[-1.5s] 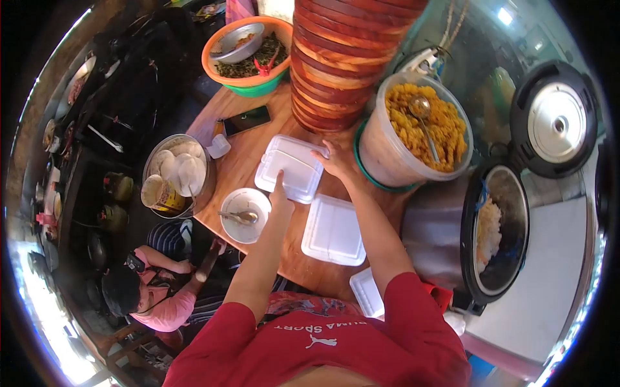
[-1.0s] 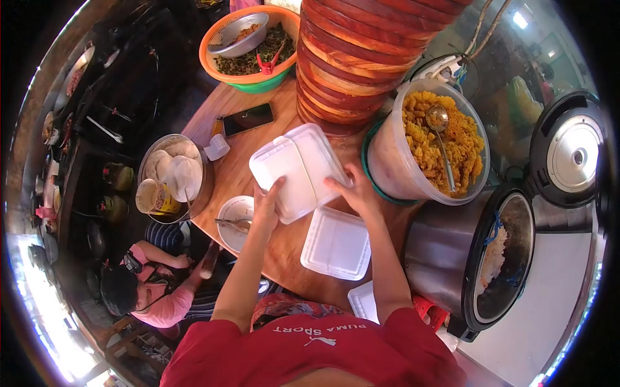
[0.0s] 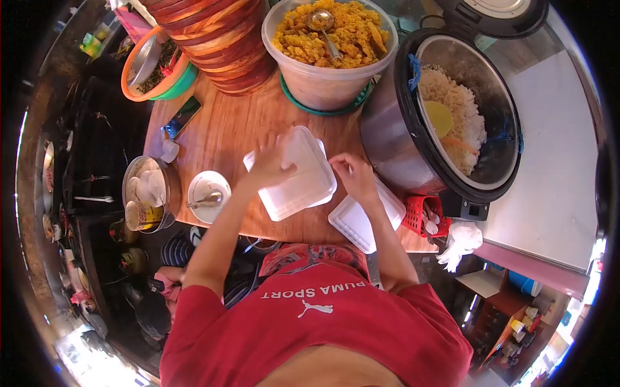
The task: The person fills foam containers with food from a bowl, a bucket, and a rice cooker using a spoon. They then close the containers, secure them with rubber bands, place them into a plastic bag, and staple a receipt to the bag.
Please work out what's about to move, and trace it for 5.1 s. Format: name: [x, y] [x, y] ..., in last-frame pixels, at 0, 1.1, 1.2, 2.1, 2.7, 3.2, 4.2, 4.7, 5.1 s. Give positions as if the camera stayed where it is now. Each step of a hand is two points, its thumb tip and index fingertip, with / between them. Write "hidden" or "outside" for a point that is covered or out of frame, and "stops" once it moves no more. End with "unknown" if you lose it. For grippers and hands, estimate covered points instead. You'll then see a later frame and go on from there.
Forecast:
white plastic spoon: hidden hidden hidden hidden hidden [354, 211] [353, 189] [338, 181] hidden
left hand: [296, 172]/[287, 127] [323, 196]/[314, 142] [324, 196]/[314, 142] [323, 195]/[315, 142] [318, 202]/[324, 155] [326, 199]/[324, 158] [325, 191]/[324, 154] stops
right hand: [334, 165]/[334, 161] [331, 156]/[331, 150] [332, 154]/[333, 148] [339, 167]/[335, 163] [340, 180]/[337, 171] [347, 178]/[338, 176] [372, 184]/[366, 174] [339, 189]/[341, 183] [334, 186]/[330, 182]

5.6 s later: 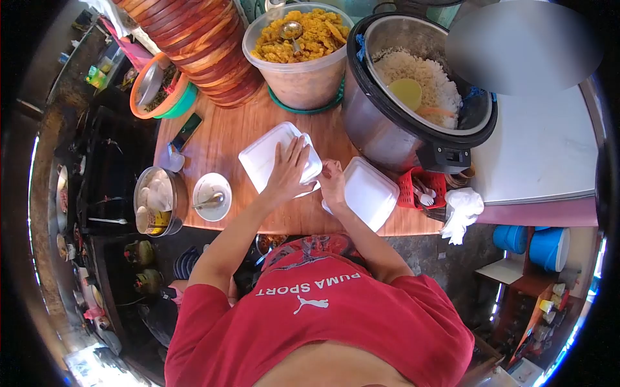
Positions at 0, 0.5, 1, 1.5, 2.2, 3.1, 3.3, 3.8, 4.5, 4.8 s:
white foam container with rubber band: [280, 160] [282, 159] [301, 161] [313, 167] stops
translucent white plastic bag: hidden hidden hidden hidden [109, 17] [78, 26] [73, 25] [75, 28] [84, 24] [97, 47]
left hand: [312, 182]/[307, 147] [301, 192]/[295, 158] [273, 177]/[256, 171] [246, 195]/[230, 189] [186, 200]/[177, 193] [79, 38]/[82, 37] [77, 40]/[78, 42] [76, 38]/[78, 37] [100, 55]/[118, 42] [93, 76]/[113, 48]
right hand: [316, 172]/[318, 163] [321, 154]/[318, 150] [310, 159]/[312, 155] [119, 84]/[116, 84] [120, 27]/[118, 22] [84, 35]/[86, 31] [81, 32]/[82, 29] [71, 37]/[83, 25] [89, 34]/[98, 28] [113, 84]/[122, 81]

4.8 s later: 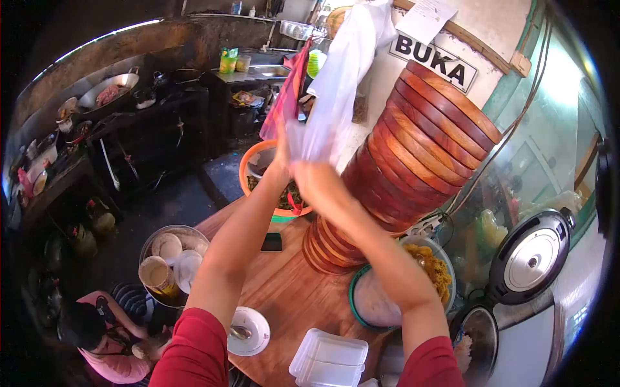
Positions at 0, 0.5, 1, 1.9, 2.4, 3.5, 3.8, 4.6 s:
translucent white plastic bag: [329, 102] [305, 301] [337, 376] outside outside outside outside outside
left hand: [282, 114]/[327, 122] [313, 257]/[319, 254] [350, 373]/[347, 375] outside outside outside outside outside
right hand: [295, 168]/[301, 175] [340, 316]/[355, 301] outside outside outside outside outside outside

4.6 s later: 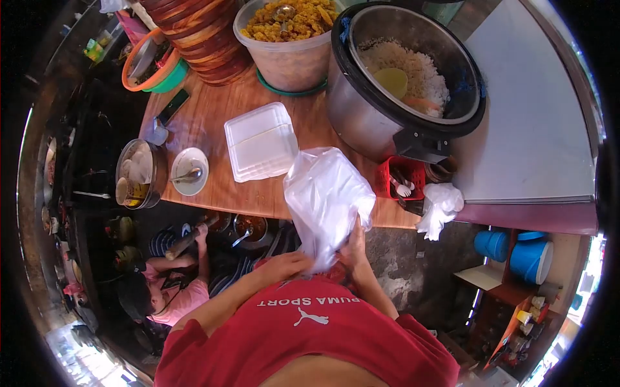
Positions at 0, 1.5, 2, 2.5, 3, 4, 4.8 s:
white foam container with rubber band: [261, 141] [261, 141] [257, 137] [250, 119] [242, 111] [316, 209] [331, 178]
translucent white plastic bag: [327, 203] [338, 192] [330, 194] [330, 194] [330, 194] [341, 165] [332, 181]
left hand: [304, 267]/[307, 255] [268, 142]/[267, 126] [233, 146]/[242, 148] [230, 127]/[224, 134] [218, 115]/[220, 119] [306, 139]/[318, 139] [297, 192]/[314, 179]
right hand: [356, 212]/[344, 206] [354, 156]/[358, 145] [274, 125]/[277, 138] [260, 110]/[274, 115] [259, 101]/[266, 106] [349, 199]/[348, 189] [347, 202]/[350, 198]

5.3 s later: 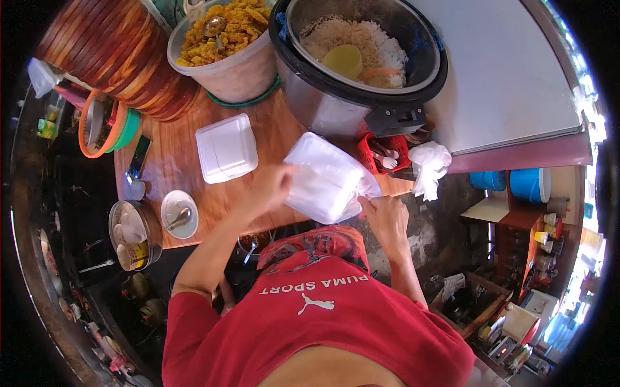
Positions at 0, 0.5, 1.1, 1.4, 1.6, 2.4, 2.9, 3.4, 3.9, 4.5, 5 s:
white foam container with rubber band: [323, 181] [316, 188] [276, 181] [276, 181] [276, 181] [276, 181] [276, 181] [276, 181] [276, 181] [276, 181] hidden
white foam container with rubber band: [227, 148] [227, 148] [227, 148] [227, 148] [226, 149] [229, 141] [228, 140] [231, 141] [216, 134] [296, 207] [286, 178]
translucent white plastic bag: [326, 178] [316, 182] [293, 181] [294, 184] [294, 184] [294, 184] [294, 184] [294, 184] [294, 184] [283, 166] [290, 171]
left hand: [293, 179]/[300, 169] [281, 168]/[294, 163] [241, 190]/[251, 182] [210, 187]/[216, 179] [199, 165]/[198, 167] [208, 155]/[192, 152] [206, 148]/[198, 149] [202, 141]/[202, 144] [185, 202]/[178, 183] [219, 184]/[229, 177] [256, 225]/[251, 199]
right hand: [362, 201]/[369, 213] [370, 172]/[361, 170] [319, 187]/[314, 180] [237, 124]/[240, 113] [231, 133]/[249, 123] [242, 130]/[242, 125] [240, 128]/[241, 126] [229, 133]/[241, 132] [209, 95]/[213, 111] [303, 190]/[299, 189] [302, 165]/[308, 166]

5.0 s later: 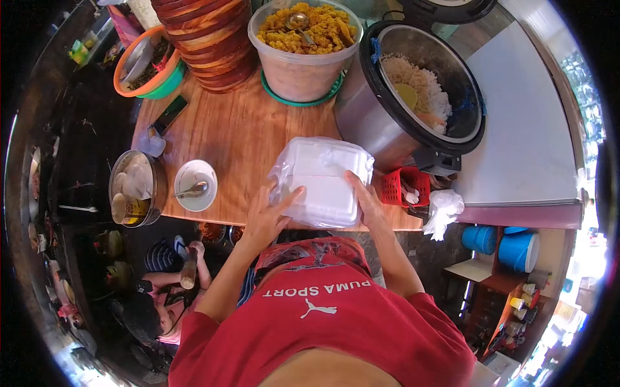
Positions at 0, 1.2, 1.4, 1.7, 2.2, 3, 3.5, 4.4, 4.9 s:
white foam container with rubber band: [323, 184] [325, 187] [324, 186] [327, 180] [308, 148] [292, 140] stops
translucent white plastic bag: [321, 179] [322, 188] [325, 187] [329, 179] [309, 146] [290, 134] [285, 134] [292, 152] [292, 152]
paper receipt: [152, 144] [152, 144] [152, 144] [152, 144] [152, 144] [152, 144] [153, 141] [193, 215] [244, 288]
left hand: [291, 218]/[301, 190] [300, 219]/[309, 188] [297, 207]/[306, 185] [303, 161]/[313, 156] [273, 117]/[284, 107] [174, 125]/[176, 122] [155, 140]/[158, 140] [184, 220]/[181, 217] [249, 294]/[243, 287]
right hand: [350, 176]/[347, 179] [367, 212]/[364, 216] [378, 205]/[377, 210] [387, 183]/[388, 185] [360, 109]/[357, 103] [319, 115]/[313, 106] [316, 121]/[317, 99] [202, 202]/[208, 187] [225, 250]/[226, 239]

